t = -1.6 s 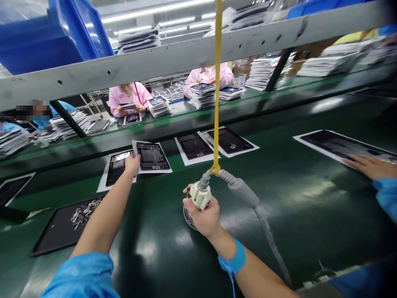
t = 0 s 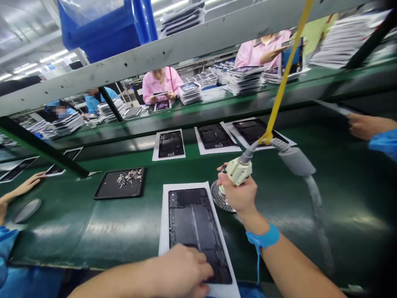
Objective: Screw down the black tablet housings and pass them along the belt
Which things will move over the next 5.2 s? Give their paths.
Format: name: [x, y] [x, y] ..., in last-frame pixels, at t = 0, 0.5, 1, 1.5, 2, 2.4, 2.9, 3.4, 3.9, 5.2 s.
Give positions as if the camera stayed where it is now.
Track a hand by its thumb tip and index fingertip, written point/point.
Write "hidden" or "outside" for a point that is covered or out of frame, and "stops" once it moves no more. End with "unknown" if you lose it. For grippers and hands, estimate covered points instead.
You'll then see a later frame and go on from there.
pale green electric screwdriver: [238, 171] [238, 171] [237, 171] [238, 171] [237, 171] [237, 172] [231, 177] [230, 177] [230, 176] [200, 166]
left hand: [210, 296]/[208, 285] [129, 182]/[130, 183] [133, 177]/[131, 178] [170, 191]/[170, 190] [169, 197]/[171, 197] [166, 183]/[168, 184] [170, 188]/[172, 186] stops
right hand: [217, 173]/[222, 168] [218, 173]/[222, 168] [217, 173]/[222, 167] [218, 173]/[222, 168] [217, 173]/[221, 168] [217, 175]/[221, 170] [211, 180]/[215, 174] [211, 181]/[215, 174] [212, 176]/[216, 170] [183, 170]/[188, 164]

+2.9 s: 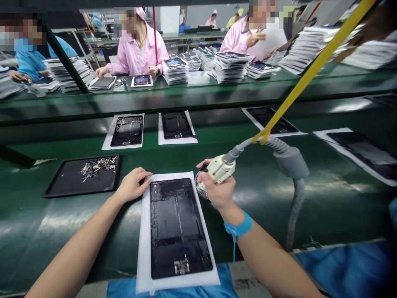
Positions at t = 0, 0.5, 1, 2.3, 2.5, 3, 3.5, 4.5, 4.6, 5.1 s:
pale green electric screwdriver: [220, 169] [219, 169] [222, 169] [190, 157] [226, 159] [230, 163] [227, 163] [198, 198] [192, 207] [189, 213]
black tablet housing on white sheet: [177, 226] [178, 226] [176, 228] [176, 229] [177, 226] [172, 197] stops
left hand: [150, 180]/[152, 177] [149, 178]/[152, 177] [149, 177]/[154, 178] [150, 177]/[154, 176] [162, 178]/[162, 171] [161, 161]/[160, 165] [161, 161]/[160, 165] [163, 163]/[163, 164] stops
right hand: [199, 172]/[202, 165] [198, 173]/[202, 165] [202, 169]/[206, 162] [169, 161]/[174, 154] [205, 160]/[212, 153] [209, 164]/[214, 158] [207, 164]/[212, 158] [182, 203]/[182, 190] [177, 218]/[176, 199] [173, 221]/[172, 203]

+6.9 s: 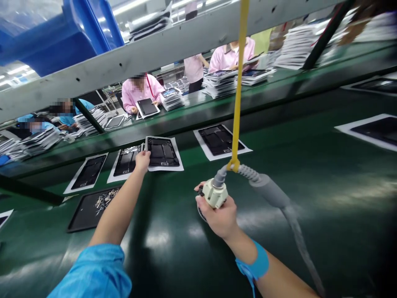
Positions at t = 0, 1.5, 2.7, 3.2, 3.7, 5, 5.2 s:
pale green electric screwdriver: [215, 192] [214, 186] [217, 184] [217, 183] [218, 184] [222, 187] [223, 187]
black tablet housing on white sheet: [163, 152] [130, 162] stops
black tablet housing on white sheet: [127, 161] [133, 158] [182, 260] [182, 260] [182, 260] [181, 253] [179, 252]
left hand: [151, 151]/[151, 152] [127, 171]/[131, 170] [125, 217]/[128, 218] [108, 205]/[109, 208] [137, 212]/[139, 209] [154, 202]/[157, 203] [152, 205]/[158, 204]
right hand: [197, 197]/[198, 190] [199, 190]/[200, 183] [199, 189]/[202, 182] [199, 189]/[204, 181] [199, 190]/[203, 182] [202, 191]/[204, 186] [204, 189]/[207, 184]

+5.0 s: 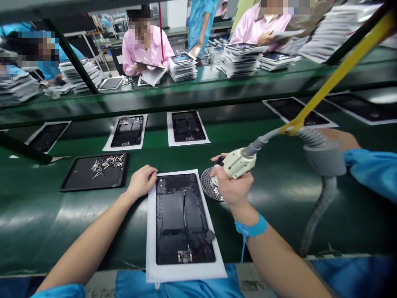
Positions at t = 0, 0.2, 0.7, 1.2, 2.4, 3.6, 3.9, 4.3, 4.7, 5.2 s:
pale green electric screwdriver: [238, 163] [238, 163] [236, 163] [238, 165] [166, 159] [239, 161] [237, 161] [237, 162] [205, 196] [195, 204]
black tablet housing on white sheet: [182, 218] [180, 217] [179, 217] [176, 220] [164, 228] [176, 191] [175, 191] [173, 191] [168, 194] [166, 195]
left hand: [154, 173]/[157, 174] [153, 175]/[158, 176] [153, 175]/[158, 176] [153, 175]/[159, 175] [156, 175]/[163, 174] [173, 158]/[172, 160] [172, 158]/[172, 160] stops
right hand: [214, 165]/[216, 160] [215, 164]/[219, 159] [213, 164]/[219, 158] [211, 164]/[217, 158] [152, 165]/[157, 156] [216, 162]/[222, 156] [215, 162]/[221, 156] [216, 163]/[223, 157] [185, 205]/[186, 189] [178, 214]/[177, 198]

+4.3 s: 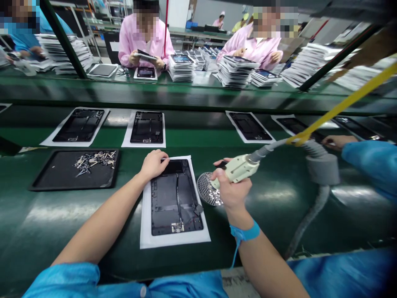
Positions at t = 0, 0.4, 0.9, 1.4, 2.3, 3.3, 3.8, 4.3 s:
pale green electric screwdriver: [239, 169] [211, 204] [200, 212] [228, 196] [240, 173] [233, 169] [232, 169] [231, 166]
black tablet housing on white sheet: [175, 196] [164, 199] [162, 200] [166, 208] [231, 151] [235, 106] stops
black tablet housing on white sheet: [147, 127] [147, 127] [147, 127] [147, 127] [147, 127] [147, 127] [110, 125] [108, 125]
left hand: [168, 158]/[168, 161] [169, 159]/[170, 161] [170, 159]/[171, 161] [169, 162]/[169, 162] [163, 168]/[163, 168] [135, 137]/[135, 139] [114, 143]/[114, 146] [108, 145]/[114, 145]
right hand: [218, 168]/[224, 163] [188, 212]/[189, 194] [179, 221]/[180, 204] [205, 200]/[207, 184] [217, 172]/[221, 166] [215, 170]/[216, 164] stops

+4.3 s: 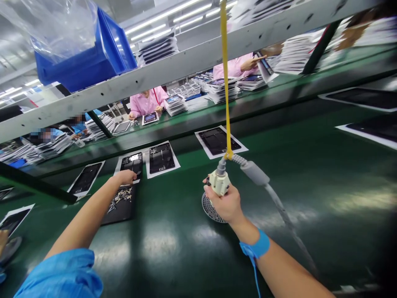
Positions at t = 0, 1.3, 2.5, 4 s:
black tablet housing on white sheet: [130, 167] [191, 254] [188, 256] [187, 255]
left hand: [130, 183]/[135, 182] [196, 269]/[189, 265] [158, 270]/[160, 278] [116, 203]/[115, 207]

